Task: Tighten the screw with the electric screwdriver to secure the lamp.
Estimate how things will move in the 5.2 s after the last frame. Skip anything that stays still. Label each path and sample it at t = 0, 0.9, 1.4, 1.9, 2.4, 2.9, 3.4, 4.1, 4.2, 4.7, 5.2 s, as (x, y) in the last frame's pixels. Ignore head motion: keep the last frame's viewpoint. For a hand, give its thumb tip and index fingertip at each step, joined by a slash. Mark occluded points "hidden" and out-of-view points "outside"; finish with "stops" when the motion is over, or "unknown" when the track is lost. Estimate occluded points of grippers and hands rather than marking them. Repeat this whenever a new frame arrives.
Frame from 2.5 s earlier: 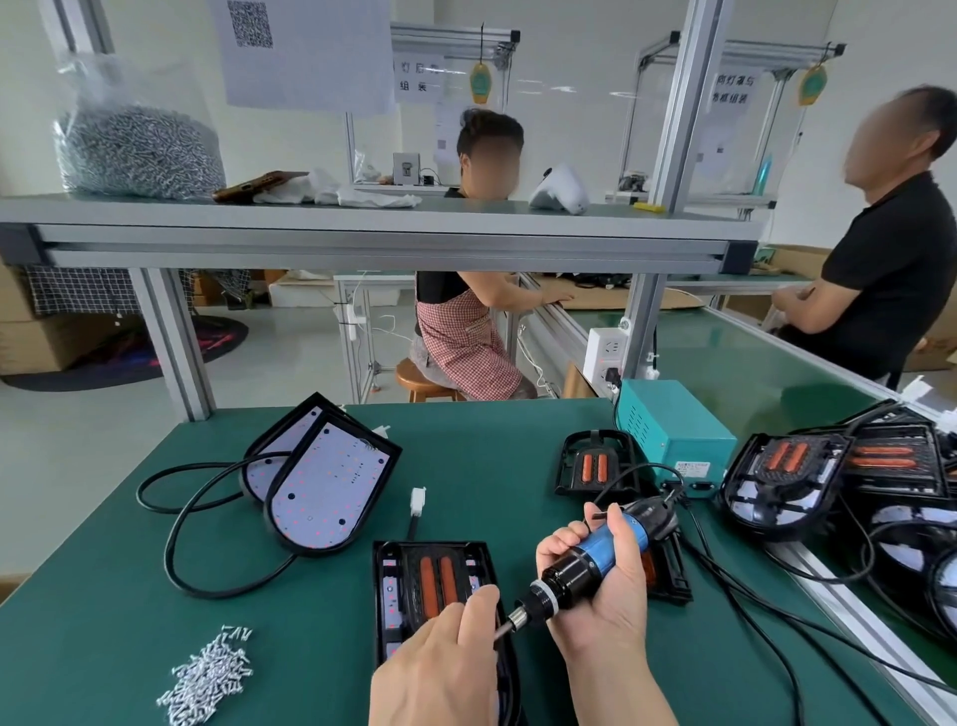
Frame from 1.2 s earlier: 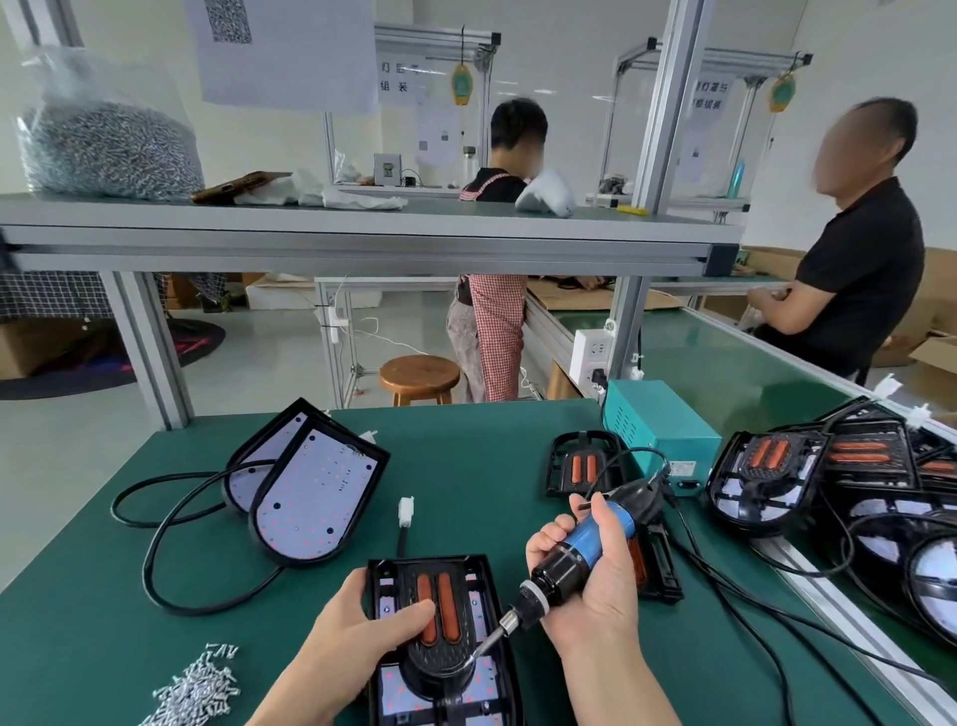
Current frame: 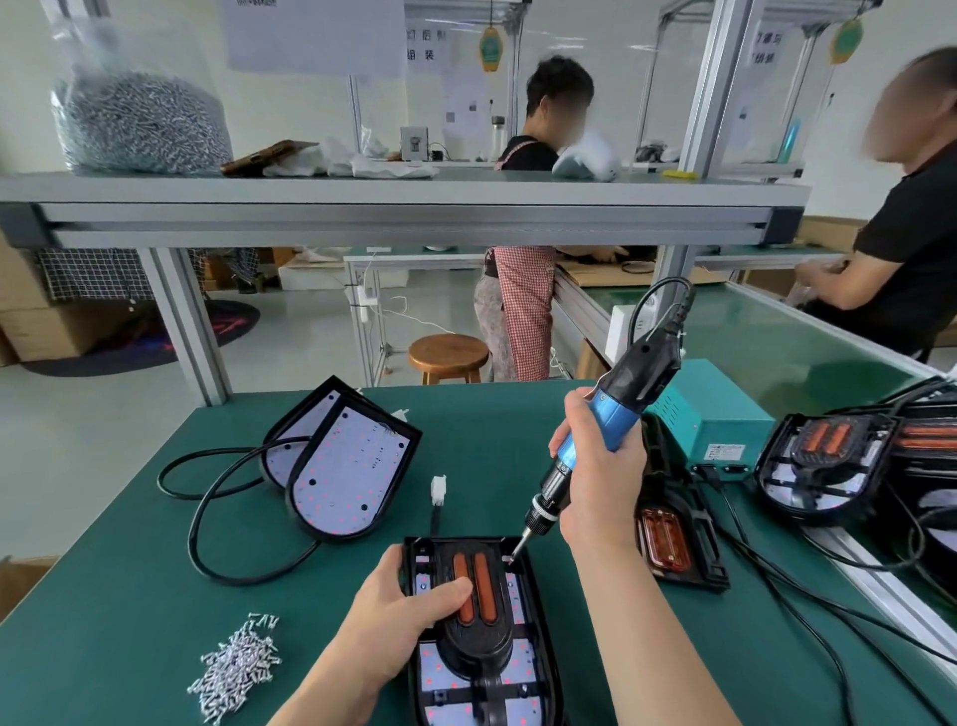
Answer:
blue and black electric screwdriver: (604, 427) (576, 425) (564, 424) (575, 433) (613, 450) (613, 536) (619, 558) stops
left hand: (471, 580)/(438, 550) (473, 578)/(436, 545) (472, 572)/(436, 535) (475, 583)/(450, 559) (473, 589)/(448, 561) (467, 584)/(445, 561) (453, 570)/(426, 563) (275, 640)/(258, 635) (262, 642)/(258, 643) (251, 629)/(252, 634) (334, 585)/(342, 575)
right hand: (571, 396)/(580, 395) (539, 406)/(555, 398) (522, 417)/(534, 414) (529, 423)/(535, 398) (581, 417)/(584, 411) (630, 468)/(597, 476) (639, 498)/(609, 507) (629, 496)/(602, 507) stops

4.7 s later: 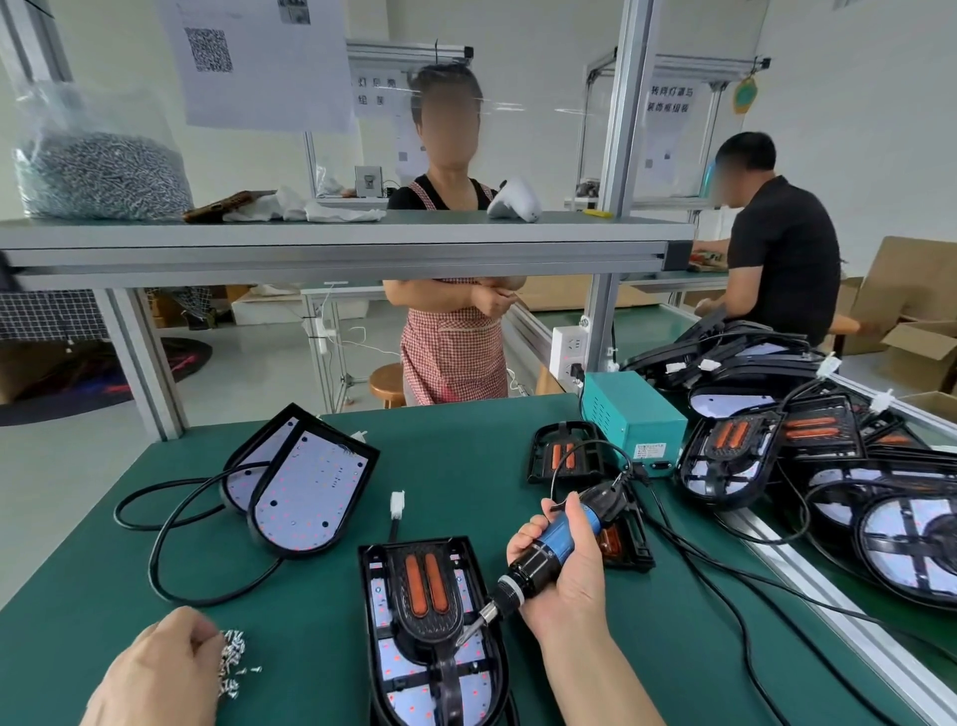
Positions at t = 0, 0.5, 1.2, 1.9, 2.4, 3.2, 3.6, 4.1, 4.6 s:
blue and black electric screwdriver: (553, 546) (551, 546) (559, 544) (557, 544) (557, 543) (551, 548) (531, 525) (483, 492) (462, 490)
small silver screw: hidden hidden (461, 622) (461, 621) (454, 625) (455, 648) (431, 657) (400, 669) (389, 683)
left hand: (216, 647)/(217, 649) (297, 590)/(305, 576) (447, 635)/(473, 626) (457, 638)/(478, 605) (456, 671)/(473, 602) (405, 584)/(380, 571) stops
right hand: (561, 489)/(541, 503) (560, 489)/(540, 502) (578, 484)/(551, 496) (573, 485)/(552, 500) (571, 485)/(551, 501) (564, 485)/(544, 496) (536, 461)/(525, 472) (454, 453)/(464, 467) (430, 455)/(438, 464)

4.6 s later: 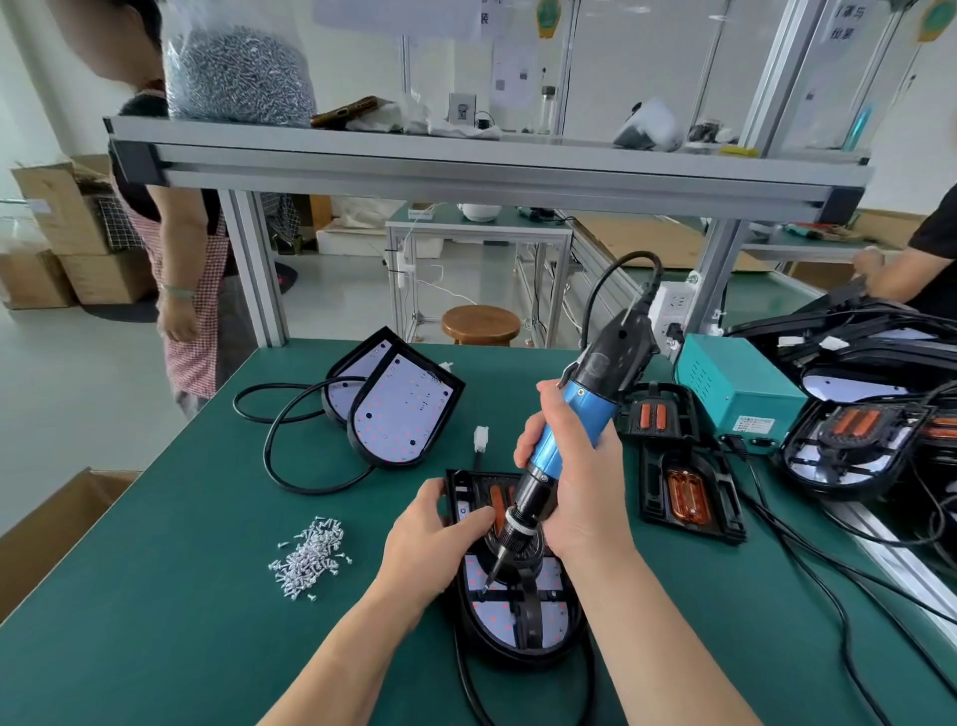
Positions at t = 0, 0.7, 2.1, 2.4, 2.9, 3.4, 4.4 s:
blue and black electric screwdriver: (568, 428) (544, 429) (539, 430) (556, 426) (617, 454) (598, 483) (600, 480)
left hand: (494, 510)/(471, 491) (492, 506)/(472, 491) (491, 508)/(476, 495) (497, 508)/(479, 493) (497, 510)/(479, 487) (479, 486)/(472, 490) (351, 537)/(358, 541)
right hand: (541, 388)/(545, 399) (506, 406)/(504, 395) (488, 432)/(478, 396) (511, 416)/(502, 390) (633, 396)/(608, 405) (620, 426)/(588, 437) (616, 427)/(589, 438)

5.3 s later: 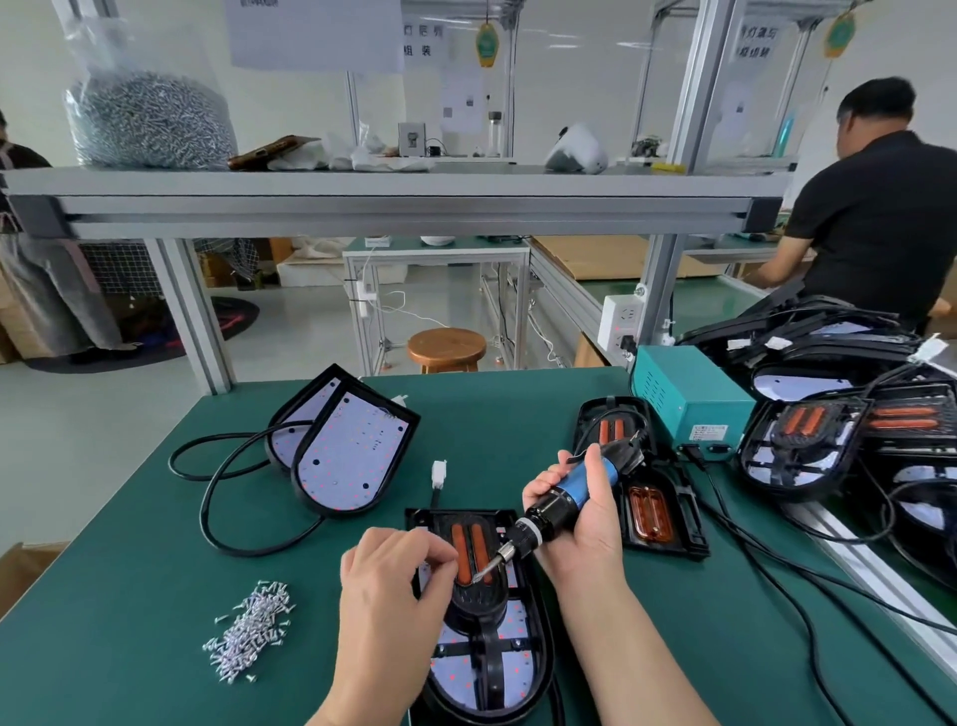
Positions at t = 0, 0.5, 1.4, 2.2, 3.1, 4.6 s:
small silver screw: hidden (476, 570) (474, 570) hidden (500, 554) (469, 595)
left hand: (449, 576)/(459, 578) (474, 588)/(483, 579) (461, 568)/(464, 592) (450, 570)/(479, 568) (461, 567)/(485, 571) (451, 557)/(424, 532)

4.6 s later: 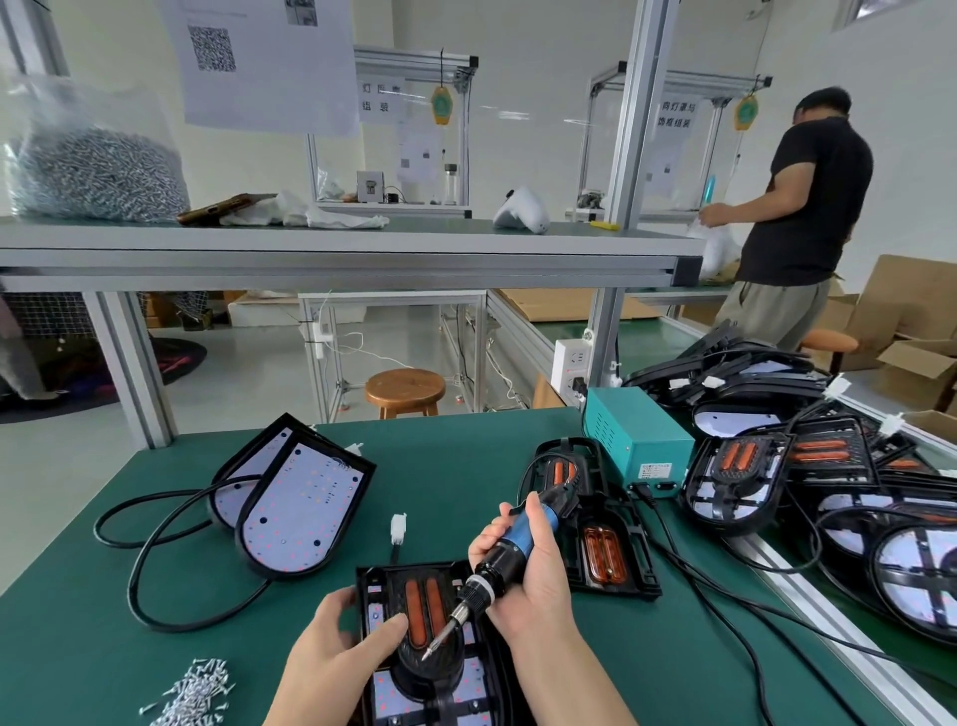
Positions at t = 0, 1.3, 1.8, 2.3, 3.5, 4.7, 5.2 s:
blue and black electric screwdriver: (516, 546) (491, 470) (481, 443) (468, 443) (413, 432) (390, 441) (375, 447)
black lamp with orange-striped cover: (434, 656) hidden hidden (426, 631) (425, 642) hidden hidden
small silver screw: (426, 656) (401, 593) (399, 578) (394, 583) (368, 592) stops
right hand: (519, 490)/(498, 507) (487, 423)/(472, 439) (472, 396)/(466, 411) (456, 396)/(459, 409) (379, 412)/(389, 413) (345, 441)/(354, 424) (327, 453)/(337, 428)

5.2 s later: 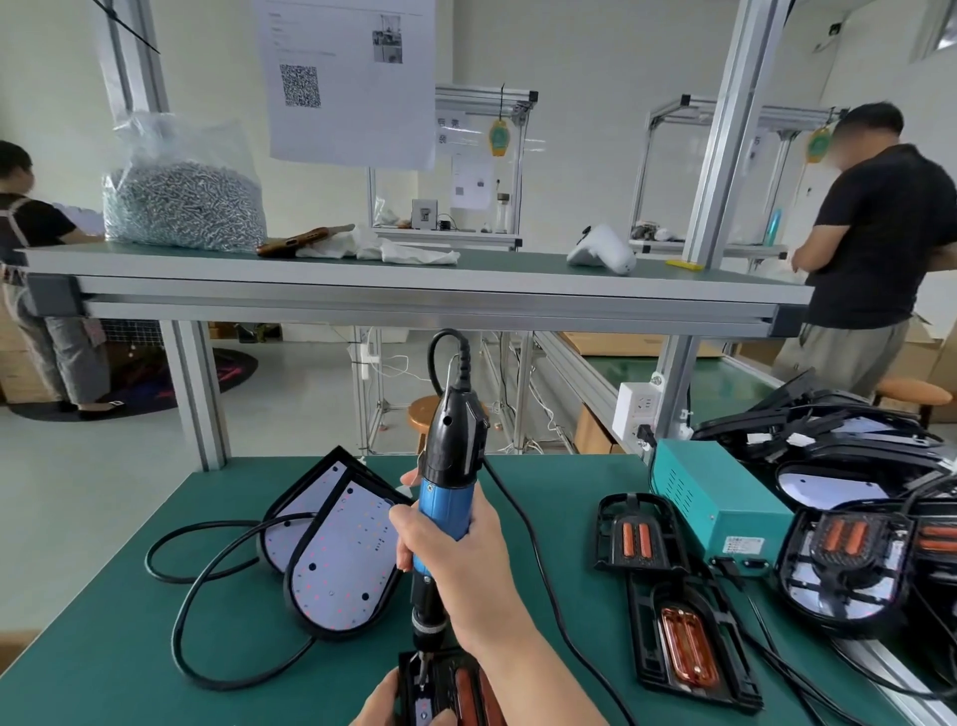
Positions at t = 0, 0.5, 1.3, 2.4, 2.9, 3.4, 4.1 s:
blue and black electric screwdriver: (443, 509) (442, 505) (432, 502) (435, 515) (463, 516) (592, 552) (568, 584)
black lamp with orange-striped cover: hidden (474, 720) outside outside outside outside outside
right hand: (392, 514)/(402, 482) (393, 511)/(403, 486) (391, 506)/(398, 483) (389, 527)/(396, 506) (420, 513)/(415, 475) (596, 488)/(543, 512) (550, 604)/(573, 579)

